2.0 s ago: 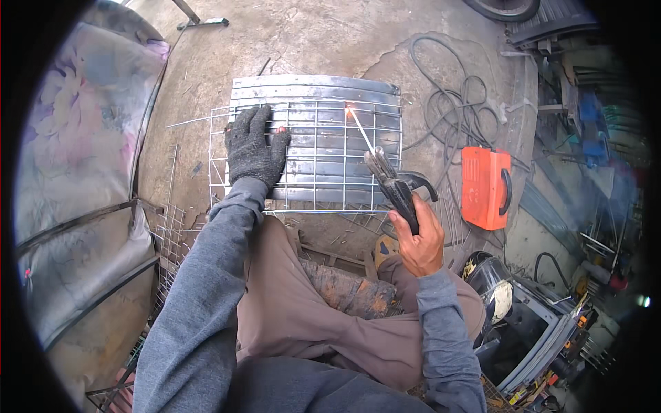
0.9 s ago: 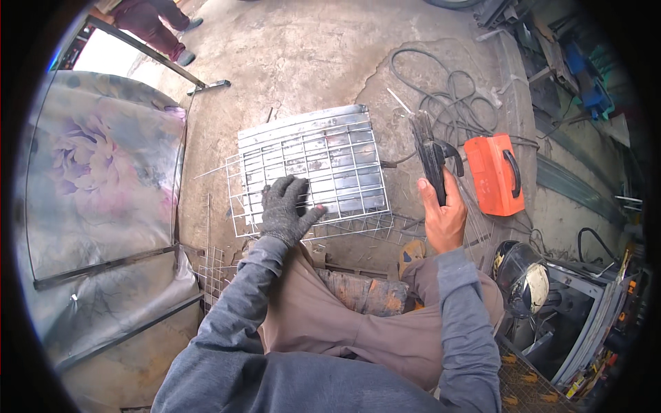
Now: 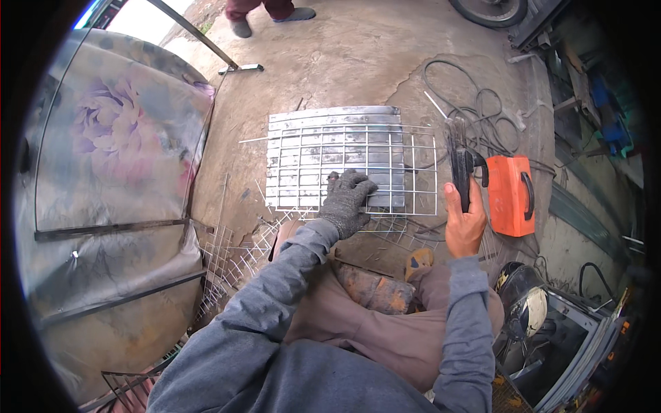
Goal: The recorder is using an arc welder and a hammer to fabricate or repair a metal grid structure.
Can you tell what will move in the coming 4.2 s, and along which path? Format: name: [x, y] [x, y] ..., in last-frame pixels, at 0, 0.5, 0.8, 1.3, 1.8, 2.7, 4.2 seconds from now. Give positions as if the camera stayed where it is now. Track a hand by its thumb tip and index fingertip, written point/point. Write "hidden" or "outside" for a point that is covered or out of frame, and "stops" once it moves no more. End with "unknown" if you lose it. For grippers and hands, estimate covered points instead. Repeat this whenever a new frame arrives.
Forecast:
black welding electrode holder with rod: [460, 163] [453, 169] [442, 178] [435, 183] [413, 193] [407, 197] [400, 197]
left hand: [366, 218]/[375, 189] [331, 173]/[317, 153] [310, 158]/[297, 137] [326, 156]/[316, 136] [323, 156]/[314, 136] [307, 150]/[294, 136] [308, 149]/[294, 137]
right hand: [450, 186]/[458, 175] [445, 190]/[456, 177] [436, 199]/[447, 185] [431, 206]/[444, 188] [416, 216]/[430, 196] [410, 219]/[423, 199] [404, 219]/[417, 197]

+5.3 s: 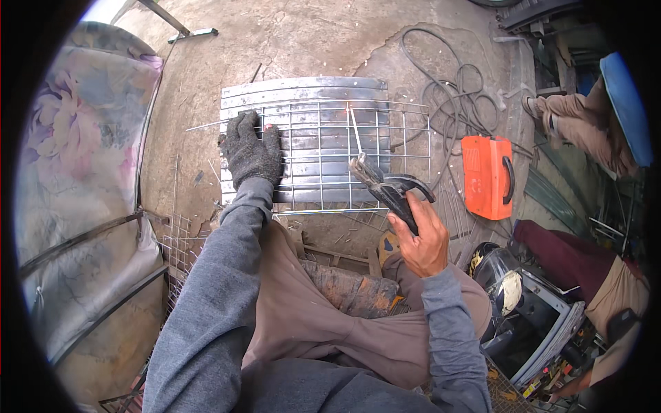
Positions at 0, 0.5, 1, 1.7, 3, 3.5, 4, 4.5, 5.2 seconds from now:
black welding electrode holder with rod: [386, 192] [384, 192] [384, 193] [390, 191] [392, 190] [380, 190] [353, 194] [348, 190] [365, 186]
left hand: [271, 129]/[252, 115] [270, 129]/[252, 114] [272, 129]/[252, 114] [271, 128]/[253, 114] [272, 128]/[253, 113] [273, 128]/[253, 114] [266, 140]/[246, 115] [254, 140]/[239, 115] [250, 136]/[235, 114]
right hand: [393, 218]/[407, 193] [392, 218]/[405, 192] [391, 218]/[404, 192] [393, 216]/[408, 192] [395, 214]/[410, 190] [386, 215]/[400, 190] [363, 219]/[373, 189] [357, 218]/[369, 186] [372, 211]/[385, 183]

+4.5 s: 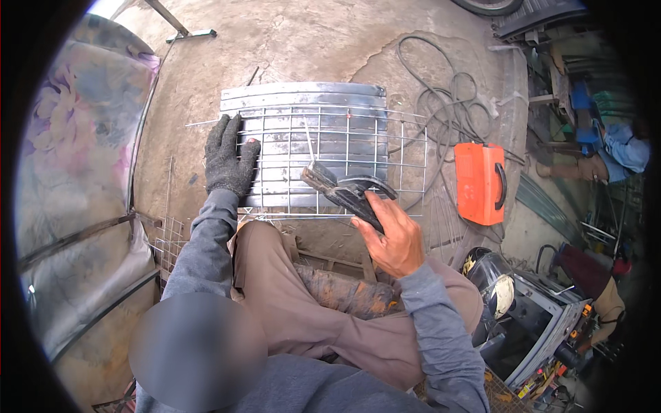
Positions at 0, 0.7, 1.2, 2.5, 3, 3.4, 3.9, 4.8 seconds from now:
black welding electrode holder with rod: [347, 195] [363, 191] stops
right hand: [355, 223]/[367, 191] [370, 216]/[383, 189] stops

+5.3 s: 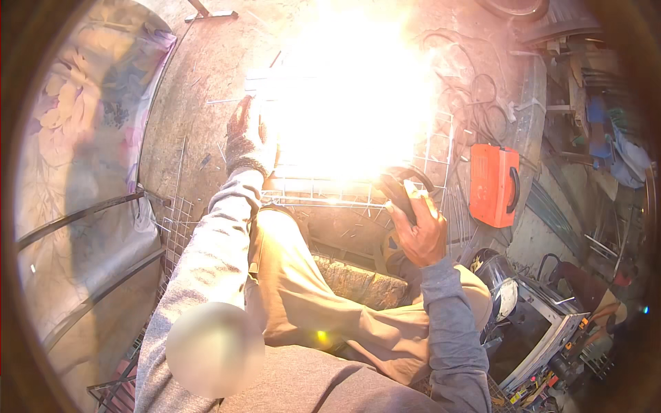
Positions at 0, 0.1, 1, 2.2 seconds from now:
black welding electrode holder with rod: [393, 189] [389, 182] [387, 184] [500, 158]
right hand: [392, 208]/[406, 182] [393, 207]/[408, 182] [393, 206]/[406, 182] [490, 184]/[492, 173]

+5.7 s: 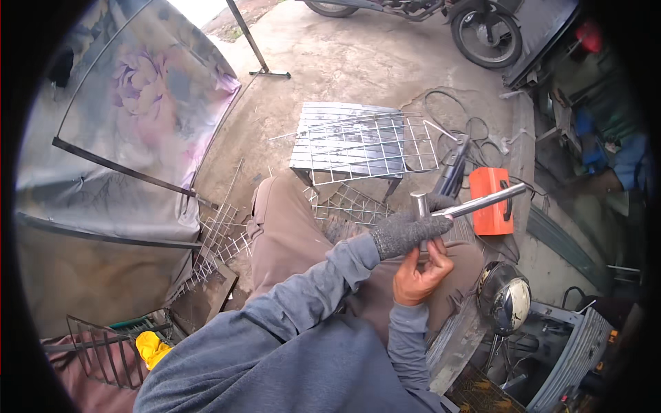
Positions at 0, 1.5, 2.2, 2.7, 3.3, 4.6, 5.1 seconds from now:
black welding electrode holder with rod: [451, 171] [462, 199] [455, 150] [468, 176] [435, 169] [358, 173] [359, 172]
steel hammer with metal handle: [465, 208] [232, 142] [247, 136] [276, 110] stops
left hand: [444, 224]/[452, 208] [221, 150]/[228, 145] [247, 131]/[247, 136] [277, 103]/[269, 107] [278, 105]/[271, 107] [284, 102]/[277, 100] [279, 98]/[271, 99]
right hand: [410, 244]/[428, 244] [443, 204]/[447, 202] [440, 173]/[445, 168] [462, 189]/[456, 185] [414, 185]/[418, 184] [338, 189]/[346, 187] [340, 187]/[346, 187]

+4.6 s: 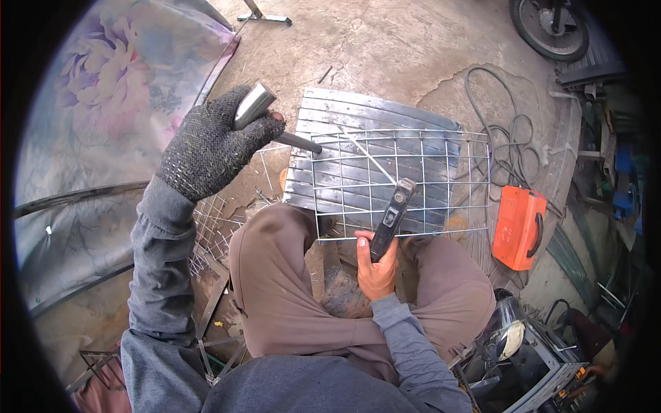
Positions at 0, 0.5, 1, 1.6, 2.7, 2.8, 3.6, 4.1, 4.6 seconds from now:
black welding electrode holder with rod: [391, 218] [394, 218] [394, 218] [395, 217] [395, 218] [395, 218] [398, 217] [406, 217] [401, 214]
steel hammer with metal handle: [277, 132] [269, 124] [267, 121] [263, 132] [278, 126] [280, 125] [289, 114] [306, 117] [306, 116]
left hand: [279, 123]/[266, 108] [270, 107]/[256, 100] [266, 101]/[252, 98] [264, 115]/[251, 102] [280, 113]/[263, 107] [282, 111]/[264, 105] [292, 95]/[279, 76] [310, 100]/[293, 79] [311, 96]/[291, 80]

